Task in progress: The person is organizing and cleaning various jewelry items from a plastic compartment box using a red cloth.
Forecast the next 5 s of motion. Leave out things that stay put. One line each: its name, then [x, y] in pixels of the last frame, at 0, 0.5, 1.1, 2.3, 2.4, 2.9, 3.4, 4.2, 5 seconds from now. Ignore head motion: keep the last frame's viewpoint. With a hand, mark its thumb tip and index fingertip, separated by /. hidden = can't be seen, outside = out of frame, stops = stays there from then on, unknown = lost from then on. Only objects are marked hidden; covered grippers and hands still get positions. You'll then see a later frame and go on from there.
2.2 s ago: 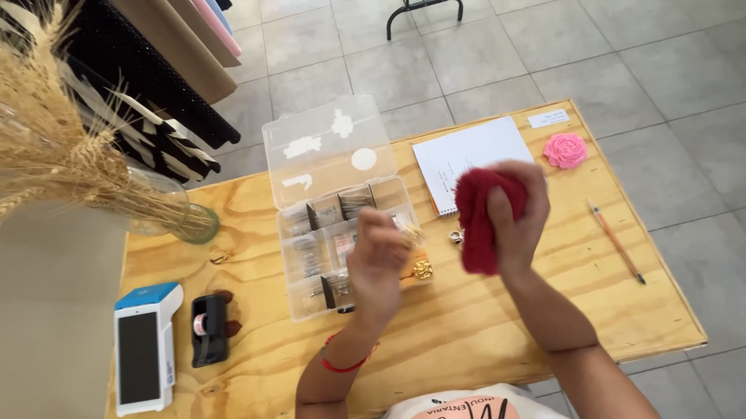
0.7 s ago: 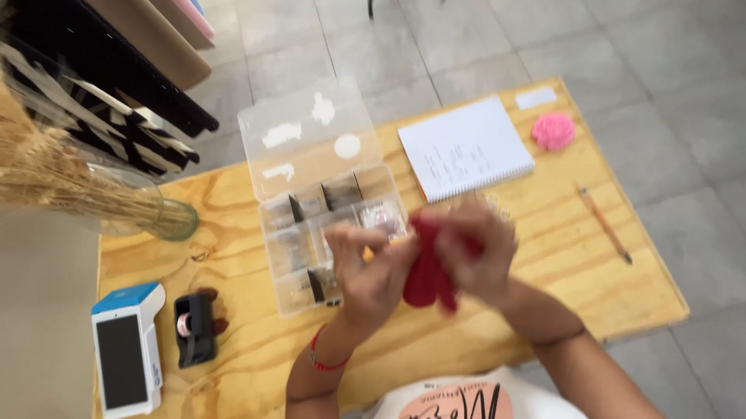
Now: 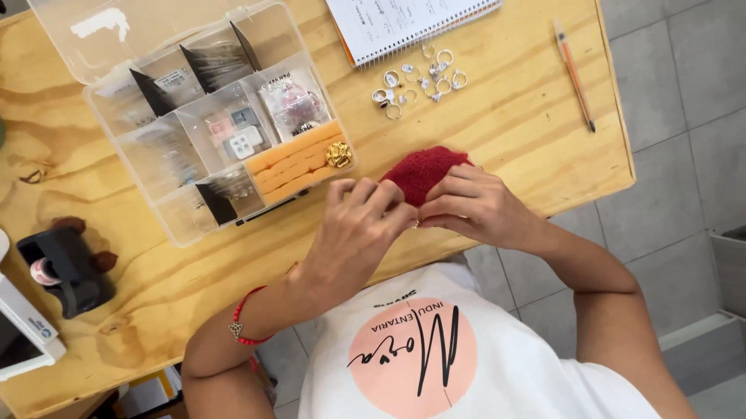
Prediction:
red cloth: [422, 171] [422, 171] [397, 186] [346, 123] [316, 112] [327, 99] [294, 104] [322, 137] [455, 175]
gold flower ring: [338, 154] [338, 154] [338, 154] [237, 81] [256, 80] [276, 89] [226, 86] [248, 123] [295, 249]
wide gold band ring: [416, 221] [464, 37] [459, 50] stops
left hand: [417, 217]/[403, 216] [385, 245]/[384, 211] [333, 169]/[321, 154] [265, 109]/[235, 115] [269, 107]/[242, 99] [280, 102]/[294, 67] [176, 160]/[308, 31] [171, 223]/[315, 93] [295, 250]/[337, 218]
right hand: [418, 223]/[417, 215] [466, 37]/[472, 39] [414, 200]/[400, 170] [376, 103]/[428, 45] [339, 96]/[375, 21] [311, 80]/[326, 30] [309, 116]/[287, 107] [311, 161]/[304, 178] [441, 164]/[421, 154]

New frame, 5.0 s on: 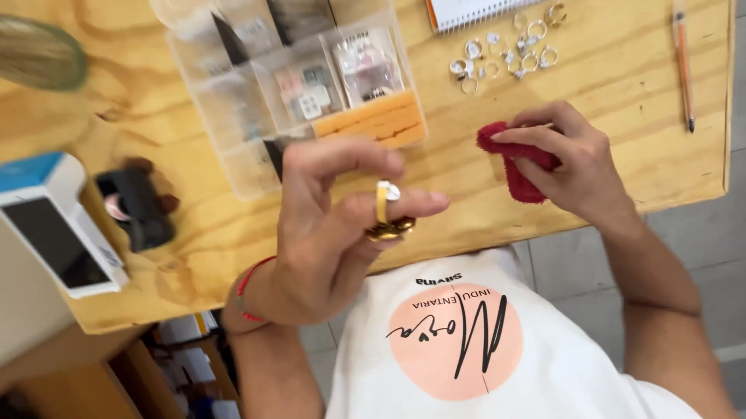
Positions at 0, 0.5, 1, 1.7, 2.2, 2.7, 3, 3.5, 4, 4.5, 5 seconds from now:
gold flower ring: [389, 223] [414, 216] [409, 216] [426, 121] [413, 133] [415, 129] [412, 134] [415, 128] stops
wide gold band ring: [556, 14] [556, 14] [556, 14] [556, 14] [556, 14] [556, 14] [556, 14] [544, 17] [532, 19] [390, 139] [394, 138]
left hand: [390, 225]/[431, 195] [423, 224]/[413, 210] [422, 224]/[406, 208] [431, 168]/[406, 138] [404, 164]/[404, 146] [409, 178]/[421, 140] [399, 185]/[416, 143] [399, 192]/[400, 157] [380, 166]/[377, 152] [357, 170]/[375, 151] [358, 181]/[376, 150]
right hand: [515, 147]/[498, 134] [443, 225]/[441, 214] [419, 220]/[417, 229] [421, 140]/[423, 104] [406, 145]/[409, 118] [414, 143]/[411, 115] [511, 125]/[522, 87] [599, 31]/[601, 30] [539, 17]/[545, 20] [394, 131]/[399, 132] [398, 127]/[399, 125]

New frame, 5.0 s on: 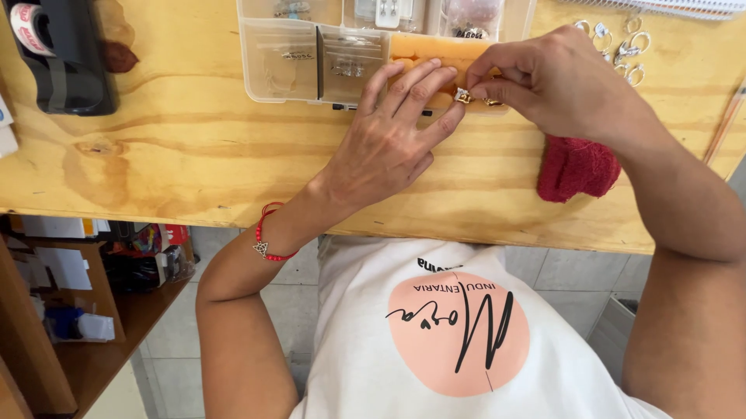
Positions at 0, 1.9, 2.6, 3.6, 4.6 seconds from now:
thin silver ring: [640, 42] [640, 42] [660, 43] [468, 178] [403, 80]
left hand: [411, 130]/[458, 103] [381, 171]/[417, 148] [408, 180]/[454, 171] [463, 179]/[457, 176] [373, 102]/[401, 87]
right hand: [476, 86]/[475, 83] [648, 40]/[655, 58] [674, 53]/[675, 64] [474, 168]/[482, 172] [419, 57]/[422, 79]

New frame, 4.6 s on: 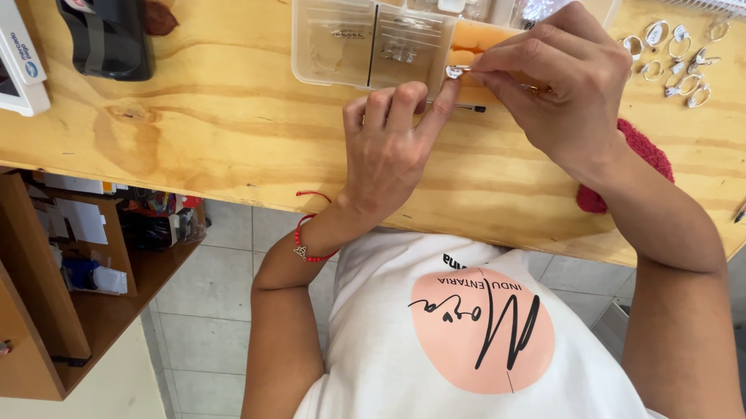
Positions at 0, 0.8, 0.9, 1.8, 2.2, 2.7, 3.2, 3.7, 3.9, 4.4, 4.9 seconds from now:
thin silver ring: [698, 97] [698, 97] [698, 97] [685, 86] [545, 187] [495, 179] [525, 95] [483, 76] [478, 72] [473, 68] [459, 69]
left hand: [419, 91]/[452, 78] [445, 64]/[447, 67] [460, 57]/[453, 68] [492, 80]/[474, 43] [514, 192]/[515, 170] [479, 175]/[474, 180] [490, 133]/[482, 99] [463, 97]/[484, 80] [468, 95]/[482, 80] [478, 99]/[478, 87] [481, 113]/[491, 76]
right hand: [477, 46]/[478, 72] [684, 49]/[702, 40] unknown

